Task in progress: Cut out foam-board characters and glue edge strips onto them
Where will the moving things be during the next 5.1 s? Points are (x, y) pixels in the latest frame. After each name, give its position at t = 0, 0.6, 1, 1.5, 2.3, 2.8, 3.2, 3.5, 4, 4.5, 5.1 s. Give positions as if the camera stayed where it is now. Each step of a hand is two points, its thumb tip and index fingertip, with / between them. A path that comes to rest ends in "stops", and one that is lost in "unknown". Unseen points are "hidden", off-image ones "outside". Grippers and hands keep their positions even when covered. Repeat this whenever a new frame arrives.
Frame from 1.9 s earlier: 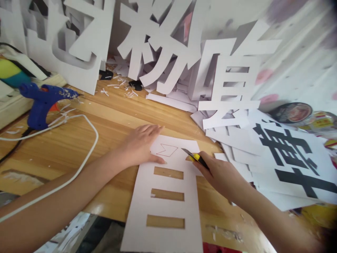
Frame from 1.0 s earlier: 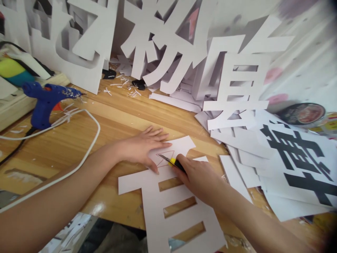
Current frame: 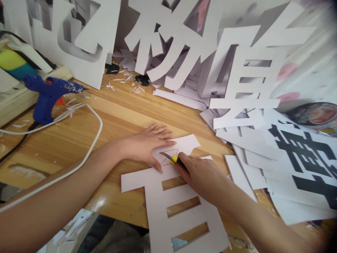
white foam-board character with three slots: (177, 192) hidden hidden hidden hidden hidden (178, 193) (178, 193) (179, 193) (179, 193) (177, 202)
yellow and black utility knife: (180, 163) (179, 162) (180, 163) (186, 166) (180, 163) (178, 162) (182, 165) (186, 167) (213, 154) (211, 137) (226, 145)
right hand: (177, 164)/(183, 167) (178, 162)/(184, 166) (180, 164)/(186, 166) (186, 167)/(192, 171) (177, 165)/(185, 167) (177, 162)/(184, 166) (183, 164)/(190, 168) (187, 167)/(194, 172) (208, 156)/(215, 161) (209, 138)/(214, 135) (195, 150)/(193, 147)

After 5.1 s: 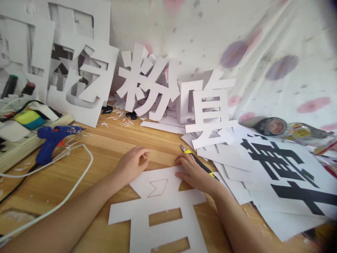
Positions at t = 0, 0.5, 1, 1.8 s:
white foam-board character with three slots: (167, 231) outside (169, 238) (167, 235)
left hand: (146, 158)/(151, 154) (152, 155)/(152, 154) (150, 149)/(165, 172) (153, 154)/(172, 172)
right hand: (179, 172)/(177, 169) (171, 184)/(176, 181) (170, 178)/(177, 173) (173, 181)/(179, 176)

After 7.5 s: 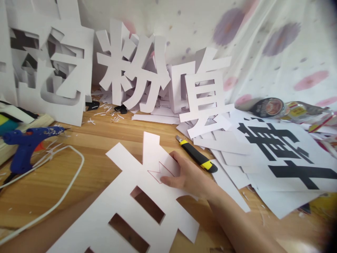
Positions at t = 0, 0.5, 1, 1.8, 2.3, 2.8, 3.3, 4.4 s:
white foam-board character with three slots: (138, 216) (136, 215) (151, 203) (142, 213) (151, 200) (150, 199) (151, 199) (151, 203)
yellow and black utility knife: (197, 155) (197, 155) (197, 155) (191, 150) (172, 169) (172, 171) (171, 172) (177, 178)
right hand: (162, 179)/(168, 167) (160, 180)/(172, 169) (168, 171)/(174, 160) (190, 153)/(195, 146) (177, 173)/(176, 172) (177, 175)/(178, 177) (177, 175)/(176, 179) (184, 185)/(181, 183)

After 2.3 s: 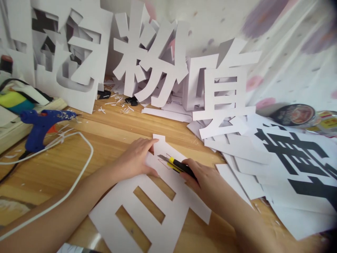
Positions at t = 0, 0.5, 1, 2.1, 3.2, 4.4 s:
yellow and black utility knife: (182, 167) (182, 170) (180, 170) (187, 178) (185, 172) (193, 173)
left hand: (158, 174)/(159, 141) (159, 175)/(160, 143) (160, 175)/(161, 144) (159, 178)/(162, 150) (154, 178)/(164, 151) (154, 177)/(162, 153)
right hand: (185, 172)/(184, 171) (185, 174)/(185, 176) (185, 175)/(184, 178) (193, 186)/(189, 184) (188, 174)/(181, 170) (194, 174)/(186, 168)

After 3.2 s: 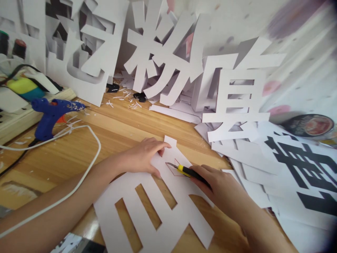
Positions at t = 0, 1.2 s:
yellow and black utility knife: (193, 174) (201, 176)

